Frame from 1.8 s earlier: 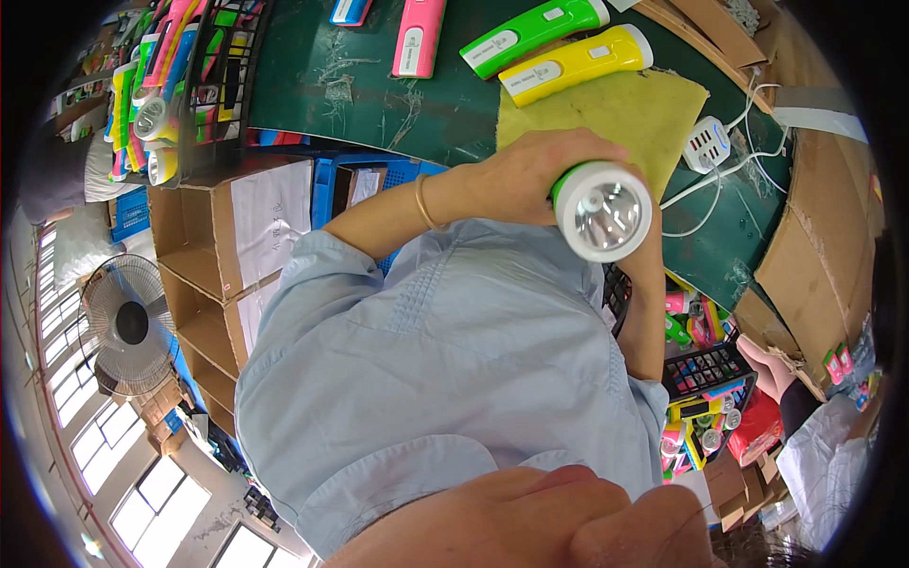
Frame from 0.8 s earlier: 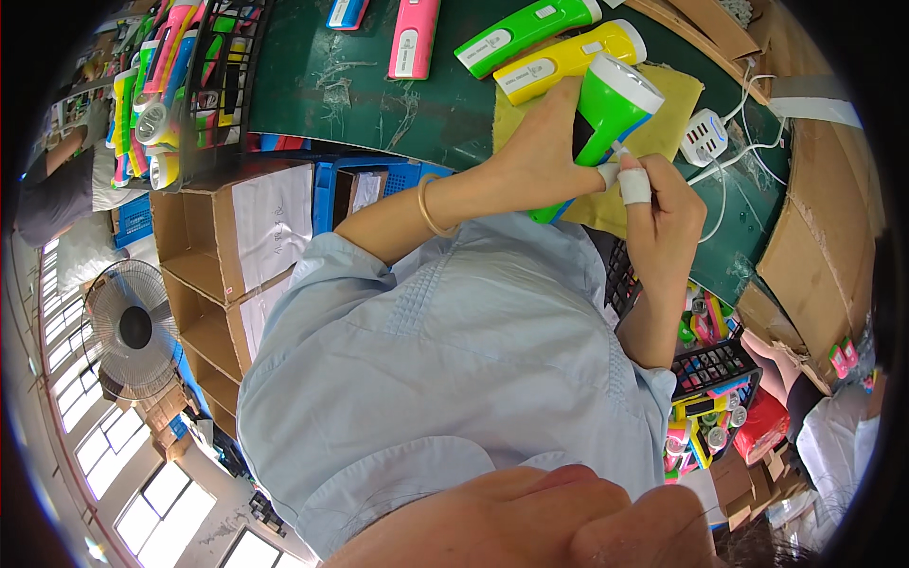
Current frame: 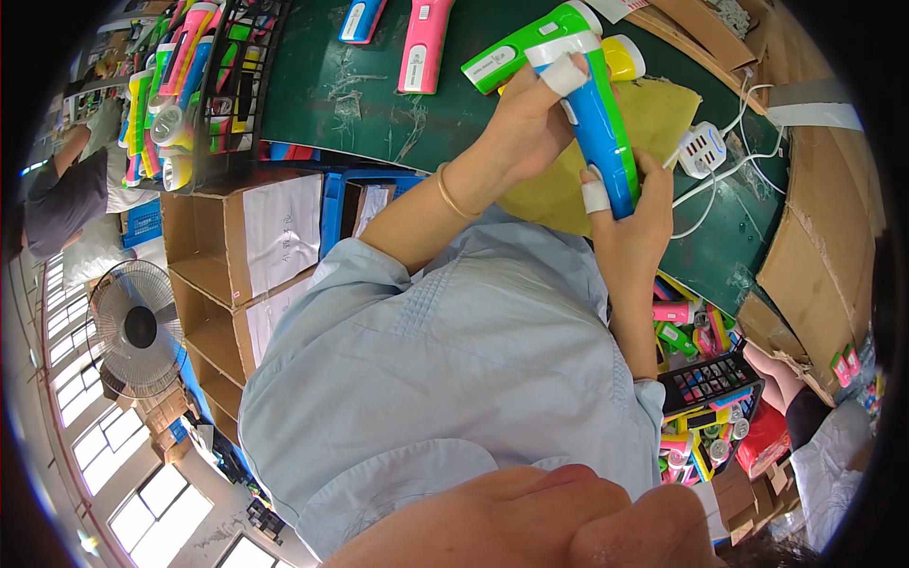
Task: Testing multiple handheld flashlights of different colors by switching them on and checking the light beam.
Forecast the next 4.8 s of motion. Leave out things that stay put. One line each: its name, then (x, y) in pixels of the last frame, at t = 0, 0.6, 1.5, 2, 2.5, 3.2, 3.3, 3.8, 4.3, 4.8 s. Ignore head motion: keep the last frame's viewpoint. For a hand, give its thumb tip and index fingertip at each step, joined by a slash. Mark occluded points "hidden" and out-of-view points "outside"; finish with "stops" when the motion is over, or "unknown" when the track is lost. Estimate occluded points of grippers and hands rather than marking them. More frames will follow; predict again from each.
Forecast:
blue and green flashlight: (596, 125) (821, 291) (855, 364) (855, 364) (855, 364) (855, 364) hidden hidden hidden hidden
pink flashlight with green back: hidden hidden (607, 112) (593, 131) (610, 86) (586, 117) (590, 107) (608, 203) (582, 242) (587, 163)
white USB charging cable: (699, 224) (741, 258) (702, 182) (701, 201) (714, 201) (719, 222) (708, 204) (698, 199) (696, 224) (706, 207)
left hand: (582, 63)/(601, 50) outside (585, 176)/(600, 135) (623, 91)/(633, 98) (637, 76)/(607, 26) (624, 74)/(633, 86) (606, 60)/(624, 68) (573, 232)/(626, 183) (564, 260)/(609, 198) (602, 197)/(595, 116)
right hand: (593, 173)/(625, 152) (805, 268)/(804, 251) (584, 164)/(608, 134) (632, 192)/(637, 168) (661, 174)/(651, 155) (623, 166)/(619, 148) (607, 202)/(603, 184) (554, 232)/(577, 192) (593, 225)/(592, 203) (630, 191)/(626, 202)

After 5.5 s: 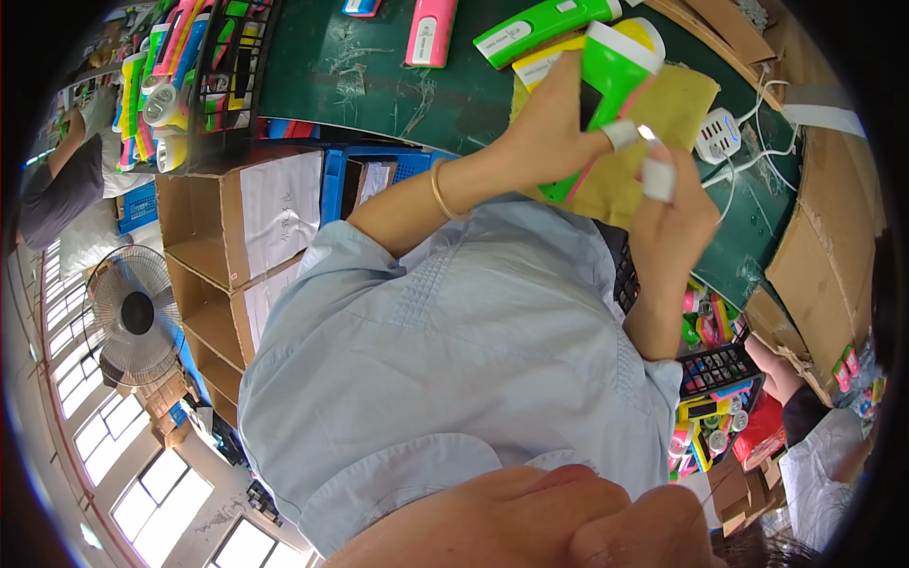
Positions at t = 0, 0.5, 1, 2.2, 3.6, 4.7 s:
pink flashlight with green back: (602, 102) (600, 105) (585, 99) (863, 332) stops
green flashlight with pink back: hidden hidden hidden outside (617, 105) (607, 81)
white USB charging cable: (729, 202) (703, 196) (701, 192) (731, 197) (716, 215) (734, 218)
left hand: (621, 116)/(593, 61) (579, 15)/(607, 45) outside/(617, 33) outside (651, 66)/(666, 78) (648, 60)/(647, 63)
right hand: (667, 165)/(666, 155) (602, 130)/(585, 114) (574, 153)/(591, 128) (660, 133)/(647, 113) (648, 177)/(641, 163) (653, 131)/(645, 108)

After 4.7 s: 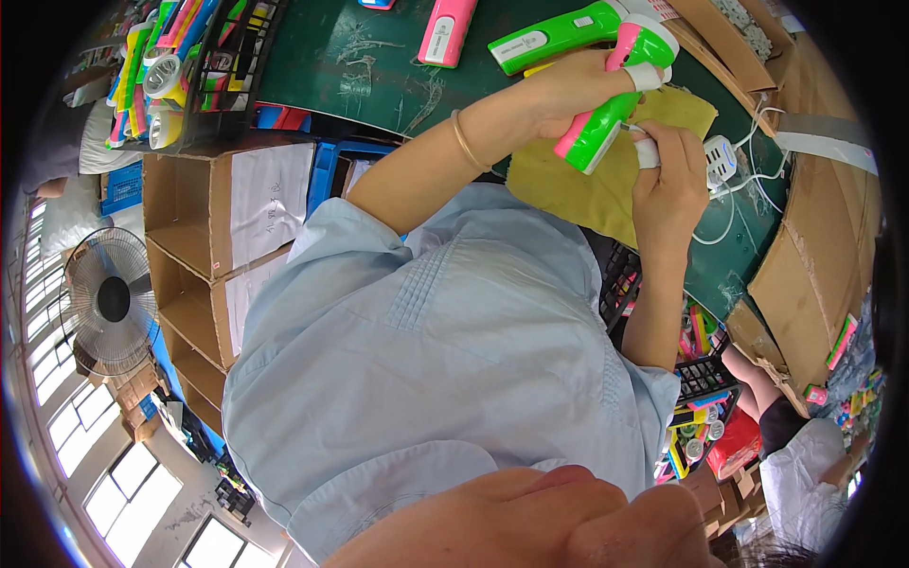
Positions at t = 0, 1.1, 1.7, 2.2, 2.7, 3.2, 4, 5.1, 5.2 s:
green flashlight with pink back: (614, 97) (621, 230) (595, 209) (597, 150) (605, 152) (610, 121) hidden hidden hidden
green flashlight with pink back: hidden hidden hidden hidden hidden hidden hidden (637, 77) (732, 324)
white USB charging cable: (724, 233) (706, 219) (704, 232) (718, 223) (723, 237) (703, 219) (725, 221) (710, 193) (728, 189)
left hand: (656, 81)/(652, 83) (603, 261)/(651, 199) (580, 231)/(621, 159) (615, 189)/(610, 105) (616, 186)/(612, 113) (605, 164)/(599, 82) outside (635, 87)/(647, 65) (587, 58)/(629, 38)
right hand: (653, 147)/(649, 126) (587, 204)/(603, 184) (612, 203)/(609, 187) (654, 200)/(640, 214) (635, 175)/(637, 193) (633, 169)/(621, 168) (670, 175)/(654, 171) (634, 115)/(625, 93) (658, 253)/(695, 205)

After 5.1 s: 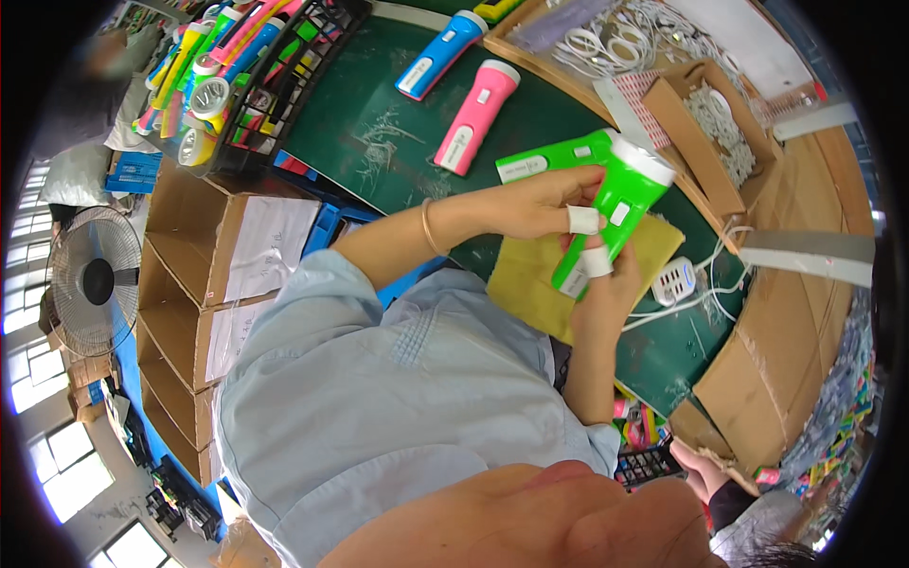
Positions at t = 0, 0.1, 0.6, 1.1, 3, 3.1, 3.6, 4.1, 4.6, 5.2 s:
green flashlight with pink back: (612, 213) (656, 421) (596, 242) (607, 214) (566, 241) (567, 246) (555, 337) (569, 261) (574, 263) (580, 229)
white USB charging cable: (656, 315) (666, 319) (648, 333) (662, 330) (649, 337) (649, 336) (646, 339) (663, 336) (664, 343) (667, 329)
left hand: (606, 227)/(624, 199) (569, 210)/(612, 179) (628, 235)/(635, 232) (627, 223)/(636, 193) (571, 219)/(599, 232) (570, 256)/(597, 251) (551, 339)/(585, 308) (581, 296)/(590, 225) (580, 301)/(587, 241) (579, 255)/(619, 206)
right hand: (600, 251)/(601, 222) (598, 367)/(635, 331) (585, 304)/(585, 289) (620, 306)/(611, 287) (530, 342)/(557, 318) (532, 333)/(567, 307) (555, 312)/(569, 284) (602, 310)/(596, 316) (598, 291)/(598, 303) (625, 304)/(617, 280)

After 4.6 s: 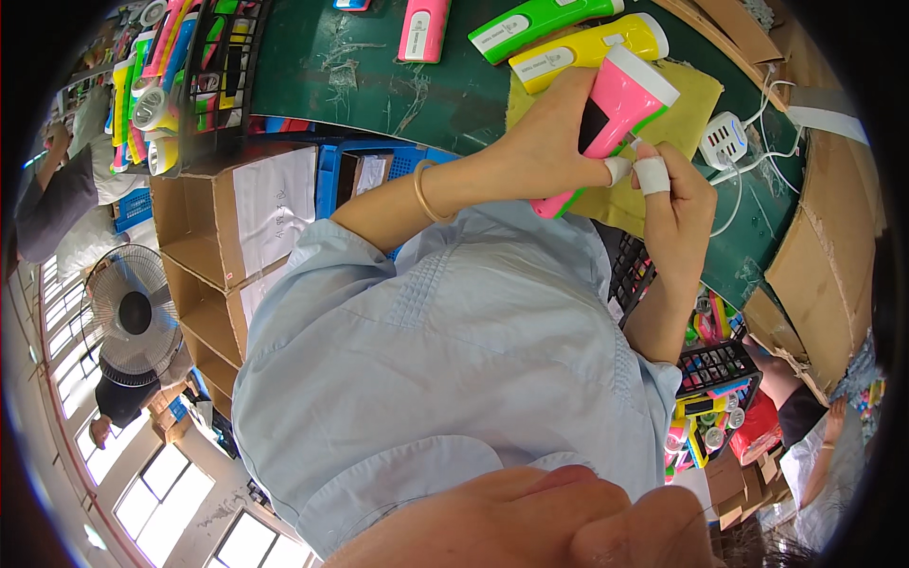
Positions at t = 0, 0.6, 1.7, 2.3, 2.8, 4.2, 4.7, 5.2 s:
green flashlight with pink back: (604, 131) (600, 88) hidden hidden hidden hidden hidden hidden
green and yellow flashlight: hidden hidden hidden (631, 101) (615, 94) (610, 109) (619, 91) (586, 95)
white USB charging cable: (733, 216) (733, 197) (734, 192) (707, 205) (700, 202) (744, 199) (746, 227) (709, 208)
left hand: (619, 169)/(609, 96) (597, 102)/(633, 42) outside (587, 141)/(602, 93) (647, 52)/(657, 60) (655, 56)/(654, 60) (660, 62)/(647, 53) outside/(630, 45)
right hand: (638, 153)/(641, 169) (675, 166)/(659, 138) (686, 176)/(671, 154) (592, 135)/(631, 112) (624, 161)/(622, 143) (642, 183)/(633, 166) (647, 156)/(644, 146) (581, 223)/(569, 209)

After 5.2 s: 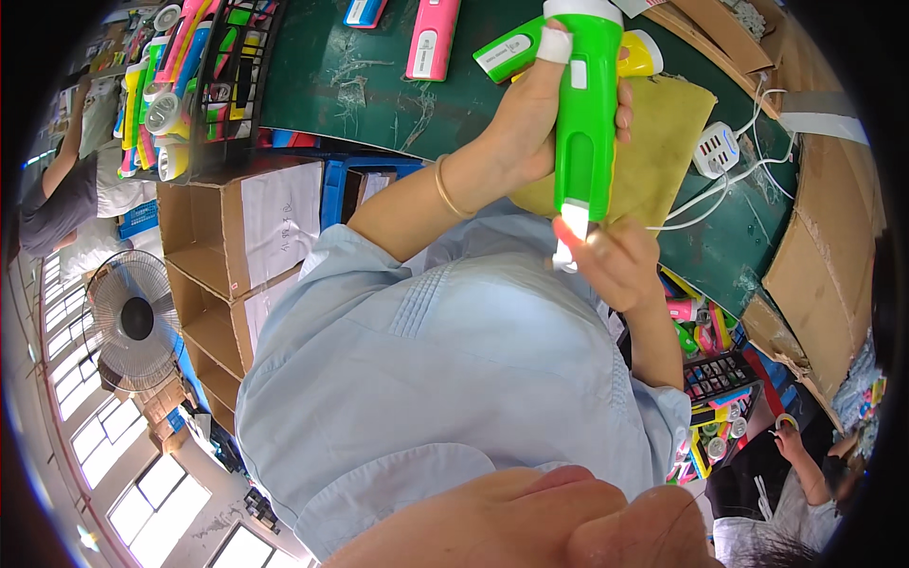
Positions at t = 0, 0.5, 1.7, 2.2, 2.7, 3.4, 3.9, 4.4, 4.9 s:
green and yellow flashlight: (584, 114) (610, 244) (622, 186) (622, 186) (593, 155) (588, 138) (569, 168) (579, 188) (574, 164)
left hand: (552, 21)/(624, 64) (608, 254)/(644, 216) (596, 215)/(624, 138) (594, 201)/(619, 127) (568, 166)/(595, 103) (566, 171)/(591, 95) (554, 184)/(573, 119) (583, 223)/(593, 149) (585, 218)/(586, 147)
right hand: (581, 237)/(569, 223) (585, 191)/(599, 158) (632, 208)/(627, 187) (627, 206)/(621, 184) (617, 197)/(617, 190) (607, 197)/(605, 191) (597, 198)/(595, 191) stops

